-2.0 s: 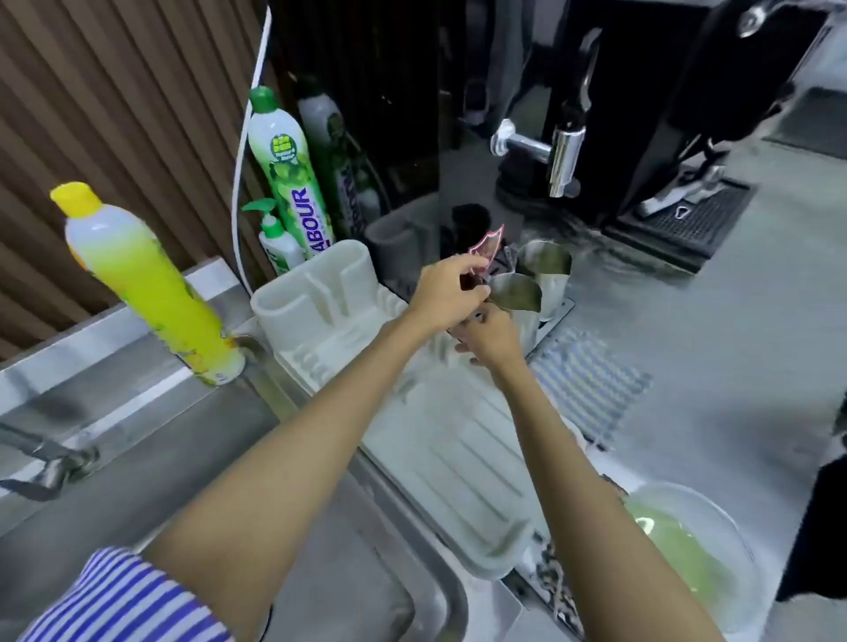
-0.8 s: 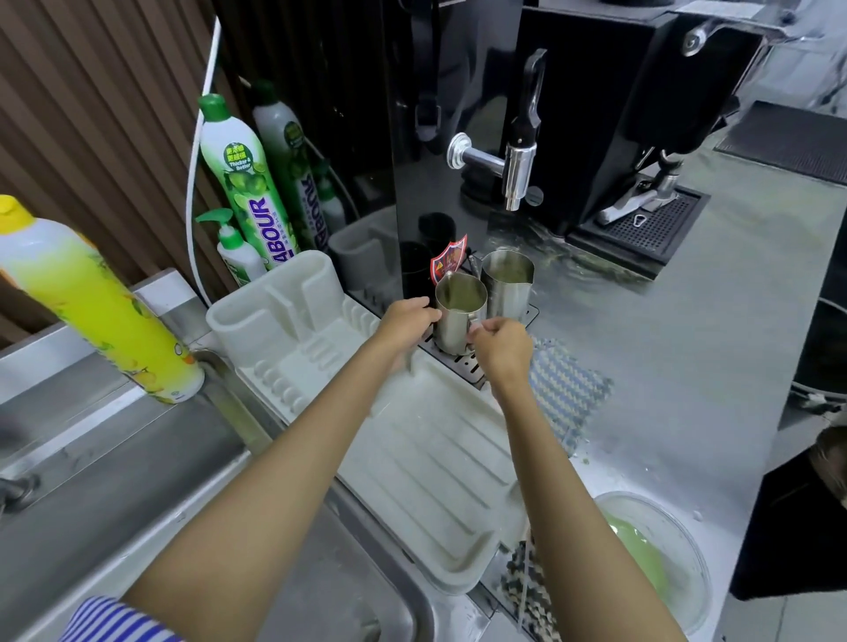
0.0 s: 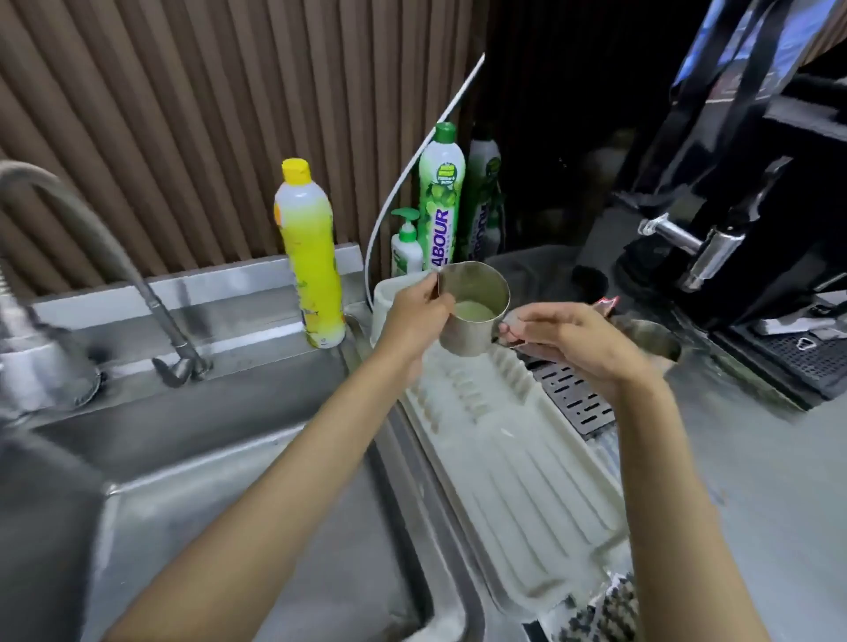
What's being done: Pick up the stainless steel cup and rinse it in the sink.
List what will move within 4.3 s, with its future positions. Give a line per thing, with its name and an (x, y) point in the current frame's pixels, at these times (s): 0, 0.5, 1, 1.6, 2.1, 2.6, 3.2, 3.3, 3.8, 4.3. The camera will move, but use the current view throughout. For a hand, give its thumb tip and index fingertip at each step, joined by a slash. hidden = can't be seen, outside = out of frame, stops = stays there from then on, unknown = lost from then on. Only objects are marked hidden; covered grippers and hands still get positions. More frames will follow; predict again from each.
stainless steel cup with handle: (471, 308) (207, 391) (190, 374) (156, 398) (170, 387) (162, 392) (135, 404) (127, 410) (84, 488) (59, 442)
left hand: (449, 303)/(469, 275) (172, 379)/(192, 371) (137, 412)/(126, 391) (134, 391)/(111, 391) unknown
right hand: (507, 330)/(495, 331) (263, 377)/(261, 389) (252, 359)/(243, 361) (222, 380)/(215, 386) (230, 373)/(224, 379) (218, 377)/(216, 382) (198, 381)/(192, 389) (183, 389)/(178, 396) (167, 420)/(163, 432) (155, 419)/(148, 426)

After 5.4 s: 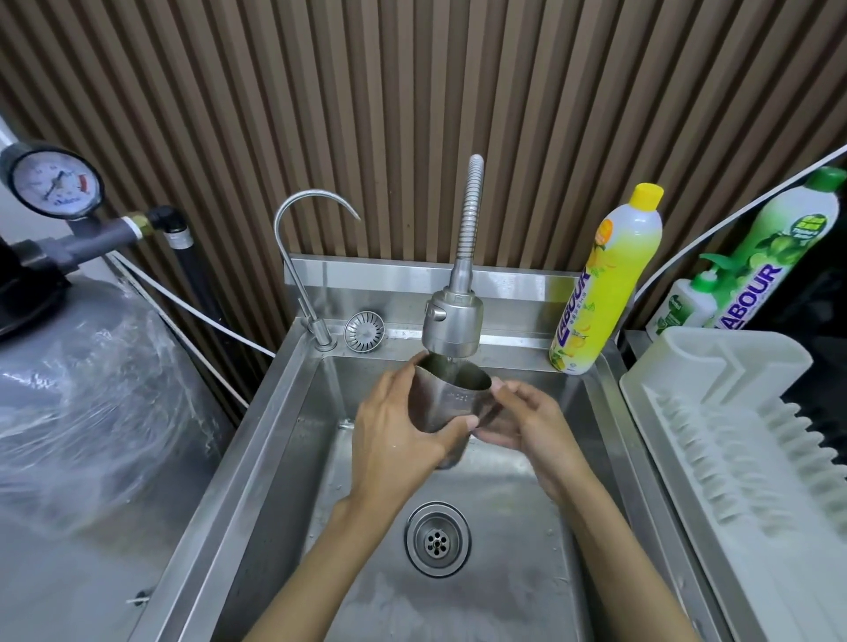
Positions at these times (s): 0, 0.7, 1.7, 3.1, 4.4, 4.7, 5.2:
stainless steel cup with handle: (447, 404) (440, 366) (438, 369) (476, 402) (454, 367) (436, 393) (466, 359)
left hand: (479, 418)/(431, 361) (457, 394)/(417, 319) (477, 385)/(427, 316) (480, 407)/(456, 383) (479, 394)/(423, 321) (477, 383)/(419, 348) (491, 385)/(437, 332)
right hand: (489, 381)/(482, 398) (484, 368)/(491, 374) (483, 369)/(481, 378) (502, 360)/(516, 377) (492, 374)/(500, 380) (481, 369)/(470, 382) (511, 355)/(509, 361)

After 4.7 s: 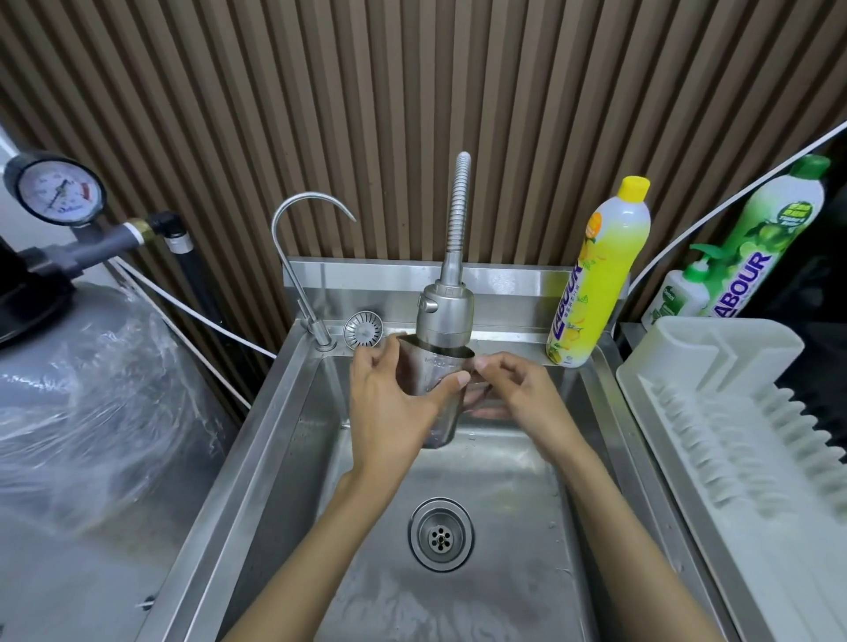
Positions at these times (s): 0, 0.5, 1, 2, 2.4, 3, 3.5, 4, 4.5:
stainless steel cup with handle: (431, 385) (460, 351) (437, 396) (426, 385) (486, 375) (431, 391) (465, 351) (429, 390) (461, 356)
left hand: (471, 373)/(414, 342) (485, 375)/(432, 326) (483, 388)/(412, 349) (466, 373)/(403, 333) (500, 400)/(474, 372) (462, 384)/(408, 338) (491, 388)/(443, 331) (464, 373)/(408, 331) (494, 397)/(452, 338)
right hand: (475, 361)/(465, 373) (503, 346)/(501, 351) (478, 370)/(474, 383) (469, 367)/(458, 378) (511, 351)/(520, 362) (470, 378)/(466, 390) (505, 360)/(515, 364) (468, 374)/(467, 389) (503, 364)/(518, 375)

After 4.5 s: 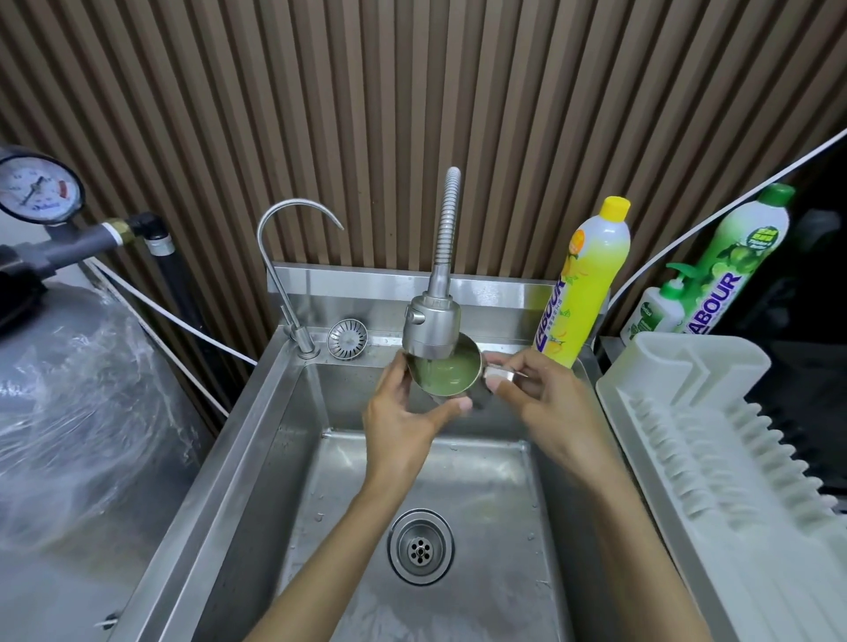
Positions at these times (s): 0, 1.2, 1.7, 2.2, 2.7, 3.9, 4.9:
stainless steel cup with handle: (447, 368) (425, 364) (447, 420) (427, 357) (440, 426) (455, 417) (427, 426)
left hand: (478, 409)/(439, 349) (462, 389)/(413, 322) (466, 395)/(423, 381) (459, 379)/(417, 312) (452, 394)/(430, 393) (454, 417)/(443, 390) (448, 396)/(421, 389)
right hand: (488, 376)/(503, 387) (468, 375)/(474, 384) (476, 376)/(494, 394) (466, 362)/(478, 370) (469, 378)/(484, 399) (472, 378)/(493, 400) (461, 382)/(475, 400)

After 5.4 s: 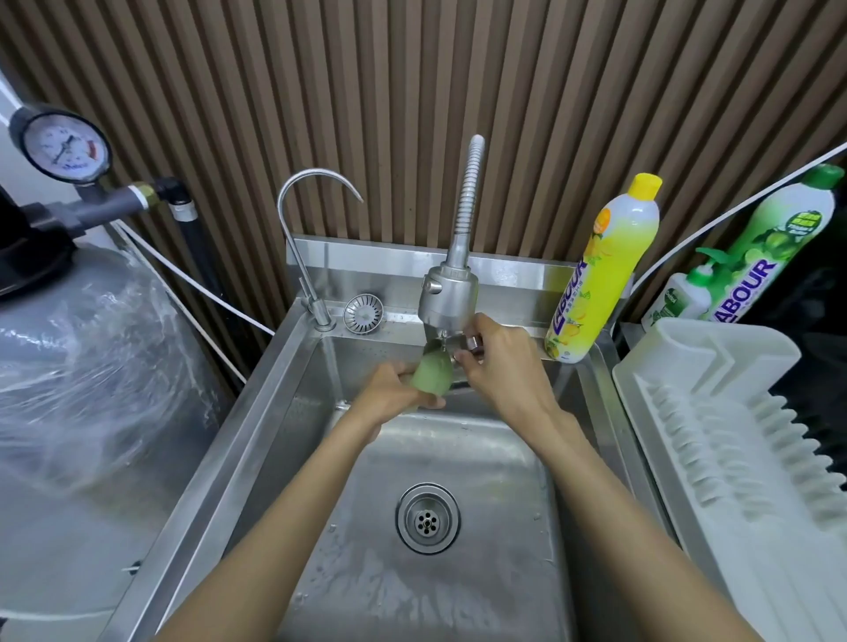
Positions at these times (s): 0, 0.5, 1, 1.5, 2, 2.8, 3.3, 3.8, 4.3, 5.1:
stainless steel cup with handle: (447, 360) (472, 343) (483, 329) (437, 369) (433, 393) (428, 374) (464, 355) (426, 386) (445, 341) (472, 375)
left hand: (445, 404)/(430, 371) (432, 411)/(430, 383) (445, 417)/(434, 391) (468, 403)/(415, 338) (467, 376)/(425, 349) (461, 371)/(408, 314) (476, 381)/(454, 336) (463, 373)/(408, 336) (464, 370)/(418, 311) (470, 395)/(461, 354)
right hand: (461, 345)/(467, 335) (468, 373)/(451, 364) (478, 365)/(460, 351) (478, 375)/(493, 377) (473, 357)/(487, 373) (470, 363)/(468, 375) (498, 344)/(517, 354) (467, 366)/(468, 376) (483, 327)/(501, 336) (498, 348)/(508, 363)

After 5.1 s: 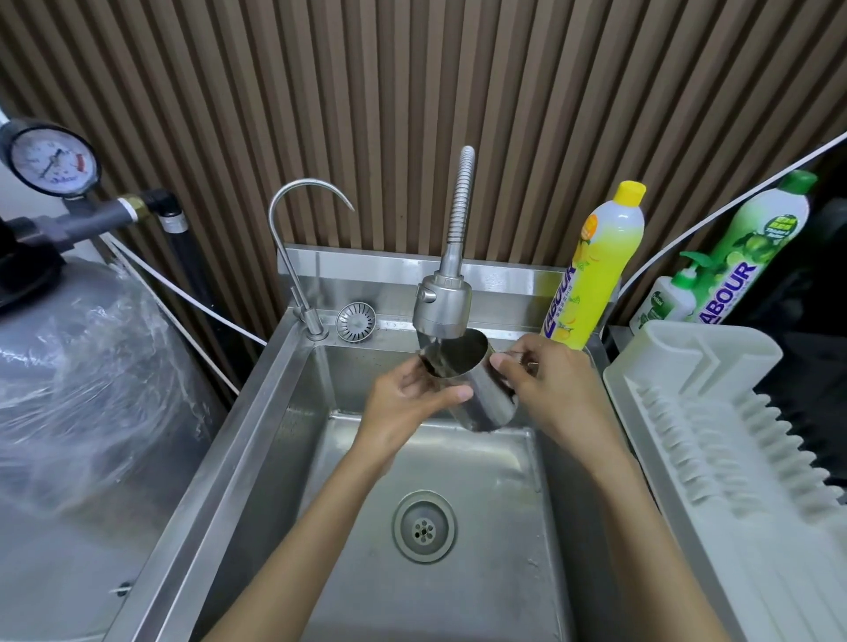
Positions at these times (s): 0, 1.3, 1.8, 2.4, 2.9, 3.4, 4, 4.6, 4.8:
stainless steel cup with handle: (468, 380) (432, 353) (459, 401) (420, 359) (470, 393) (424, 347) (469, 396) (421, 372) (429, 398)
left hand: (467, 400)/(456, 359) (457, 373)/(414, 306) (461, 378)/(445, 382) (449, 377)/(409, 314) (461, 391)/(454, 380) (444, 376)/(420, 304) (457, 398)/(453, 376) (450, 377)/(418, 327) (450, 373)/(424, 369)
right hand: (493, 352)/(504, 367) (464, 352)/(462, 356) (483, 349)/(489, 369) (452, 372)/(450, 380) (487, 345)/(496, 362) (463, 354)/(458, 362) (487, 352)/(502, 376) (461, 368)/(451, 375) (467, 359)/(469, 375)

